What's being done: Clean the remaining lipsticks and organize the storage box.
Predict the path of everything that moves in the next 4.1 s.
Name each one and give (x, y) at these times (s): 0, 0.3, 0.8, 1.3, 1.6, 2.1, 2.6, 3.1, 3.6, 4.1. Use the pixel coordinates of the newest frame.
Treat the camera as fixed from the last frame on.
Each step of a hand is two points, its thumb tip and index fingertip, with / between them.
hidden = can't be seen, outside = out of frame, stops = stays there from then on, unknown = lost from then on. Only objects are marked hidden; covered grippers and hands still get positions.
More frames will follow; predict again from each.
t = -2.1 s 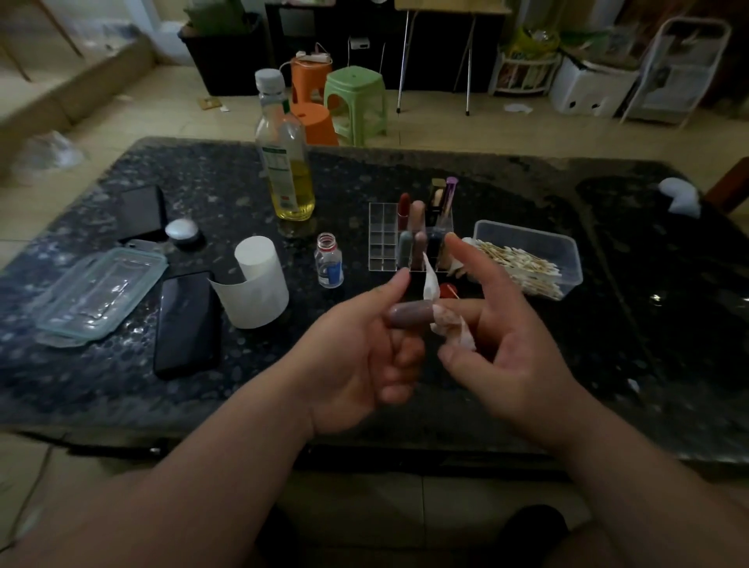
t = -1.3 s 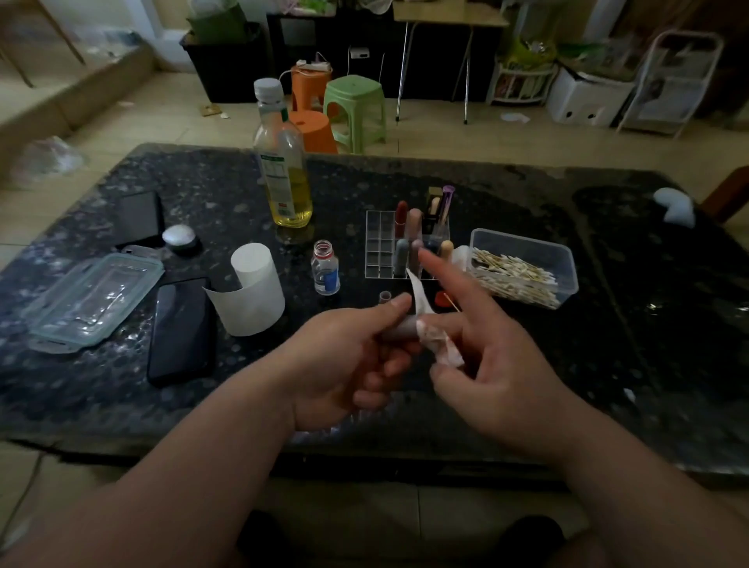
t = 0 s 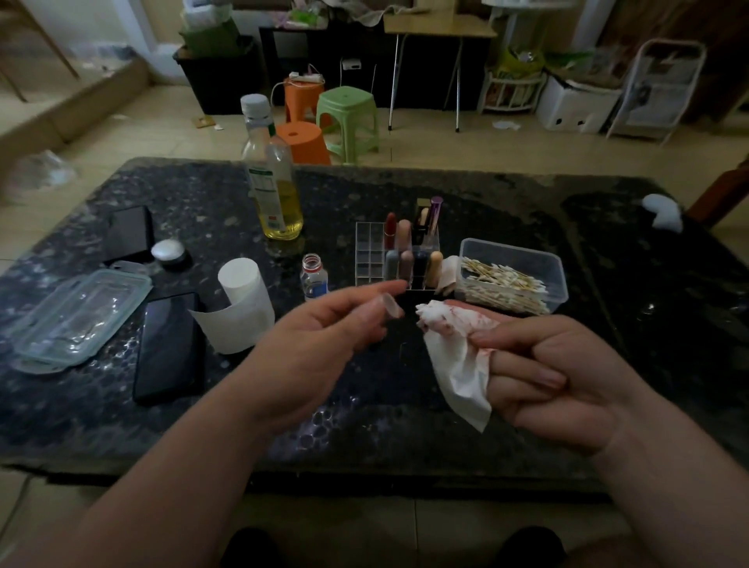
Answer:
mauve lipstick cap: (389, 307) (403, 347) (409, 347) (415, 339) (423, 345) (409, 352) (405, 325) (397, 336) (432, 345) (408, 331)
stained white tissue: (459, 357) (464, 368) (475, 372) (466, 351) (465, 355) (449, 366) (454, 363) (516, 339) (506, 354) (422, 382)
left hand: (383, 307)/(402, 308) (425, 353)/(437, 344) (417, 372)/(435, 339) (424, 338)/(439, 347) (422, 354)/(443, 360) (412, 326)/(431, 366) (405, 340)/(424, 324) (403, 350)/(419, 313) (431, 366)/(439, 322) (413, 331)/(421, 322)
right hand: (475, 344)/(440, 307) (478, 320)/(452, 285) (463, 318)/(428, 304) (437, 357)/(446, 353) (431, 363)/(438, 354) (420, 368)/(429, 350) (419, 342)/(430, 318) (528, 286)/(520, 254) (503, 305)/(493, 277) (406, 341)/(421, 349)

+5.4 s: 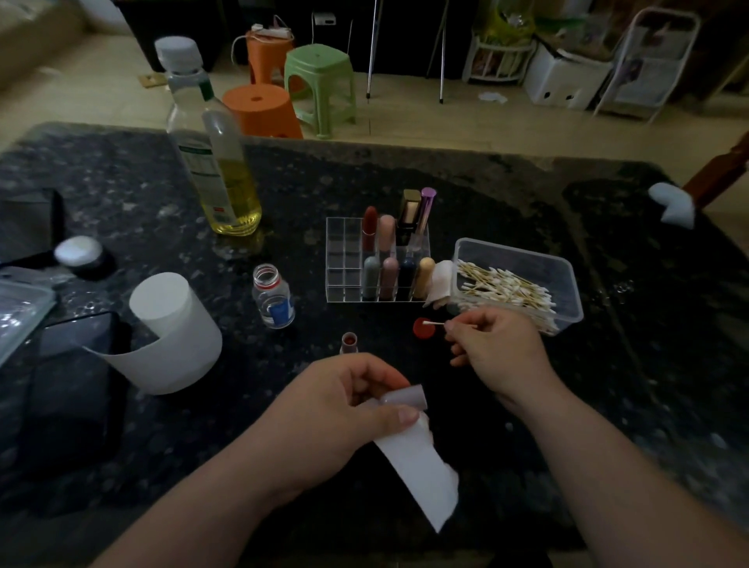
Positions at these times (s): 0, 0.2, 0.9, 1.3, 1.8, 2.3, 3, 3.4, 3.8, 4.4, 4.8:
mauve lipstick cap: (404, 398) (405, 391) (404, 404) (402, 403) (401, 384) (408, 407) (390, 385) (400, 396) (408, 396) (437, 438) (425, 437)
stained white tissue: (419, 466) (412, 466) (407, 472) (404, 476) (411, 458) (408, 475) (385, 468) (425, 457) (417, 467) (433, 545) (443, 539)
wooden cotton swab: (439, 324) (440, 332) (435, 326) (431, 332) (437, 330) (431, 334) (431, 331) (432, 324) (501, 398) (520, 466) (506, 481)
left hand: (415, 415)/(416, 392) (418, 389)/(419, 390) (411, 417)/(409, 401) (410, 415)/(406, 402) (406, 384)/(411, 390) (414, 419)/(408, 405) (399, 372)/(402, 398) (408, 419)/(404, 397) (415, 429)/(413, 390) (451, 460)/(444, 435) (418, 459)/(439, 428)
right hand: (449, 325)/(448, 329) (443, 325)/(444, 334) (439, 323)/(437, 337) (439, 331)/(436, 336) (444, 324)/(442, 349) (436, 331)/(433, 332) (440, 321)/(438, 350) (436, 319)/(435, 327) (485, 384)/(497, 391) (497, 437)/(491, 456) (495, 453)/(484, 471)

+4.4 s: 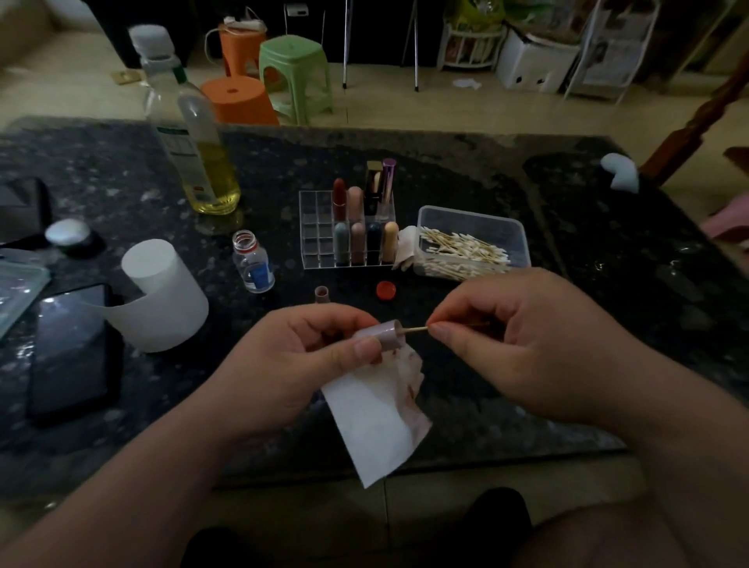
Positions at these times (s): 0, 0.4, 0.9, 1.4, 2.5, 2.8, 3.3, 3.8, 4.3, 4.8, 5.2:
mauve lipstick cap: (380, 336) (371, 335) (370, 335) (375, 331) (364, 355) (374, 361) (375, 357) (386, 369) (377, 357) (387, 362) (386, 368)
stained white tissue: (378, 412) (385, 406) (367, 413) (355, 411) (415, 390) (424, 391) (428, 395) (404, 442) (420, 403) (417, 427) (413, 432)
wooden cotton swab: (428, 329) (422, 341) (423, 333) (422, 329) (431, 368) (438, 376) (444, 364) (433, 375) (431, 368) (434, 356) (435, 386)
left hand: (389, 346)/(389, 338) (365, 351)/(382, 327) (368, 340)/(379, 328) (361, 325)/(389, 321) (374, 384)/(379, 335) (382, 393)/(388, 347) (387, 387)/(390, 341) (394, 408)/(396, 359) (382, 379)/(389, 334) (395, 386)/(395, 346) (397, 386)/(396, 349)
right hand: (428, 332)/(418, 340) (426, 344)/(415, 354) (418, 337)/(421, 346) (423, 332)/(420, 348) (422, 379)/(426, 399) (427, 382)/(435, 410) (440, 371)/(444, 398) (428, 386)/(427, 404) (433, 379)/(437, 401) (438, 364)/(428, 380) (428, 381)/(442, 404)

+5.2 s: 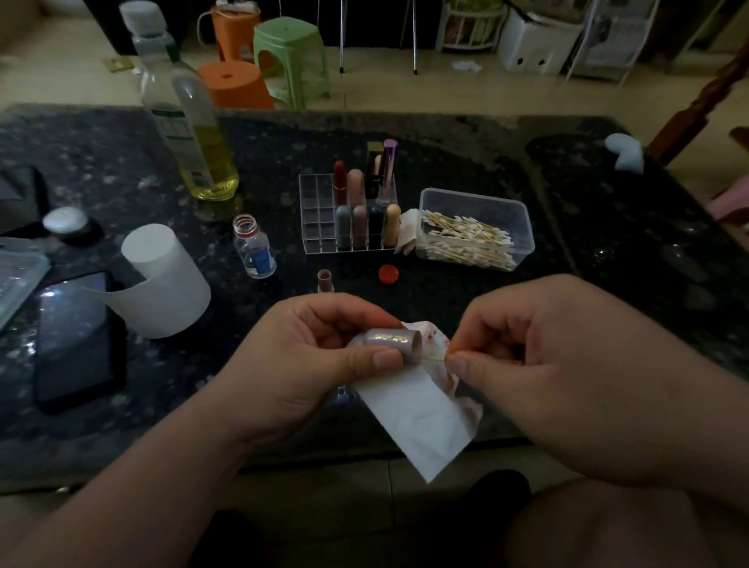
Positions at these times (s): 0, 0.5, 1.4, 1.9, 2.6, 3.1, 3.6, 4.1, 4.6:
mauve lipstick cap: (393, 343) (389, 343) (378, 344) (371, 338) (361, 333) (362, 333) (364, 336) stops
stained white tissue: (421, 405) (417, 409) (406, 407) (398, 405) (389, 397) (389, 394) (395, 392) (390, 398) (395, 405)
wooden cotton swab: (442, 361) (432, 336) (412, 343) (403, 330) (410, 329) (406, 337) (400, 353) (405, 333) (403, 331)
left hand: (406, 360)/(402, 325) (392, 369)/(400, 338) (384, 367)/(391, 333) (372, 360)/(379, 328) (366, 352)/(373, 320) (365, 355)/(370, 322) (366, 358)/(372, 323) (368, 357)/(372, 325) (372, 357)/(378, 331)
right hand: (436, 356)/(450, 378) (432, 334)/(440, 352) (415, 341)/(430, 364) (409, 328)/(416, 343) (417, 326)/(407, 341) (414, 327)/(422, 347) (409, 354)/(418, 370) (414, 330)/(431, 348) (414, 324)/(428, 341)

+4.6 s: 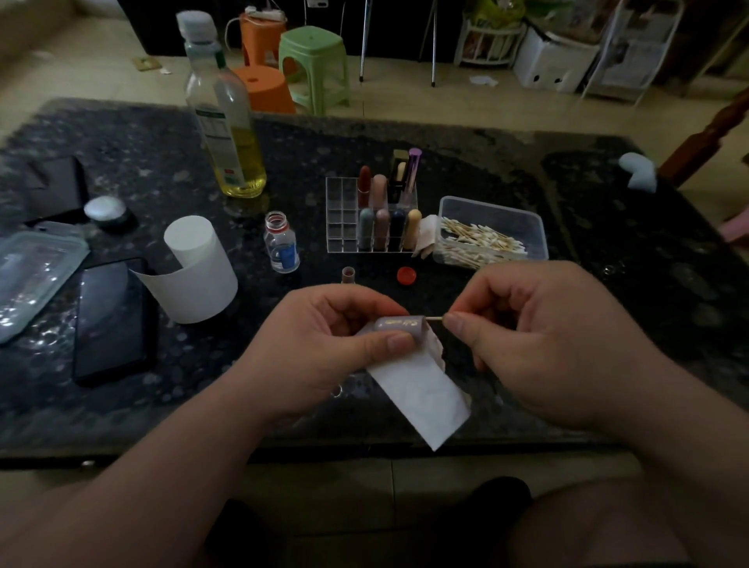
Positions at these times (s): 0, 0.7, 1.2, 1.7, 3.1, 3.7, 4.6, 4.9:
mauve lipstick cap: (399, 327) (388, 321) (393, 312) (389, 303) (433, 345) (432, 332) (427, 368) (414, 348)
stained white tissue: (423, 389) (407, 368) (404, 361) (411, 336) (478, 413) (510, 385) (495, 393) (477, 436)
wooden cotton swab: (437, 319) (452, 312) (434, 277) (423, 277) (447, 304) stops
left hand: (404, 343)/(407, 322) (400, 331)/(399, 319) (402, 312)/(396, 310) (397, 318)/(397, 292) (439, 374)/(454, 349) (438, 362)/(452, 335) (438, 335)/(452, 403) (430, 363)/(435, 365)
right hand: (442, 316)/(456, 331) (464, 319)/(468, 325) (444, 291)/(443, 295) (436, 294)/(436, 296) (440, 357)/(442, 346) (510, 311)/(505, 309) (444, 381)/(429, 313) (432, 370)/(428, 317)

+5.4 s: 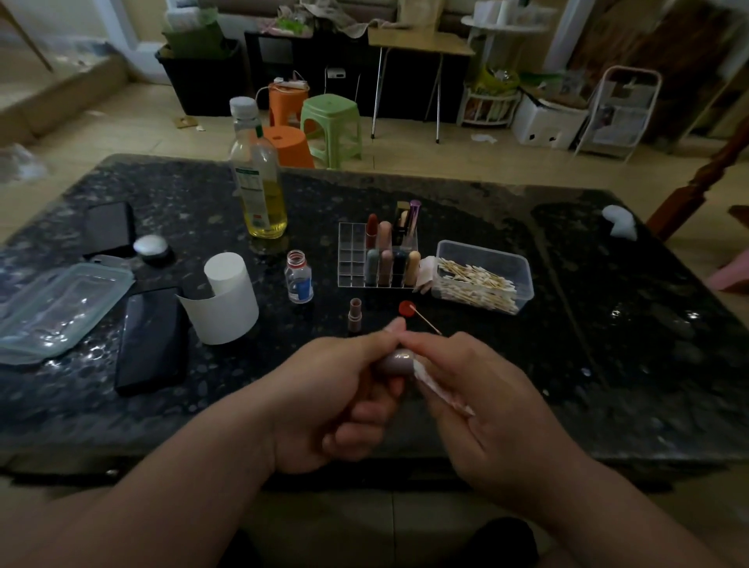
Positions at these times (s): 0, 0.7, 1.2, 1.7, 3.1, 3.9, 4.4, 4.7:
mauve lipstick cap: (396, 363) (410, 357) (411, 359) (411, 352) (399, 353) (398, 349) (405, 355) (397, 345)
stained white tissue: (439, 388) (443, 404) (429, 412) (451, 412) (451, 411) (438, 398) (428, 390) (426, 387)
left hand: (408, 319)/(401, 396) (419, 341)/(420, 359) (416, 352)/(424, 351) (424, 377)/(418, 328) (416, 367)/(427, 344) (410, 358)/(421, 334) (395, 342)/(416, 341) (403, 358)/(409, 341)
right hand: (419, 378)/(394, 325) (420, 363)/(415, 315) (418, 375)/(409, 325) (427, 357)/(422, 305) (423, 358)/(394, 325) (427, 348)/(421, 310) (423, 367)/(423, 312) (418, 361)/(418, 310)

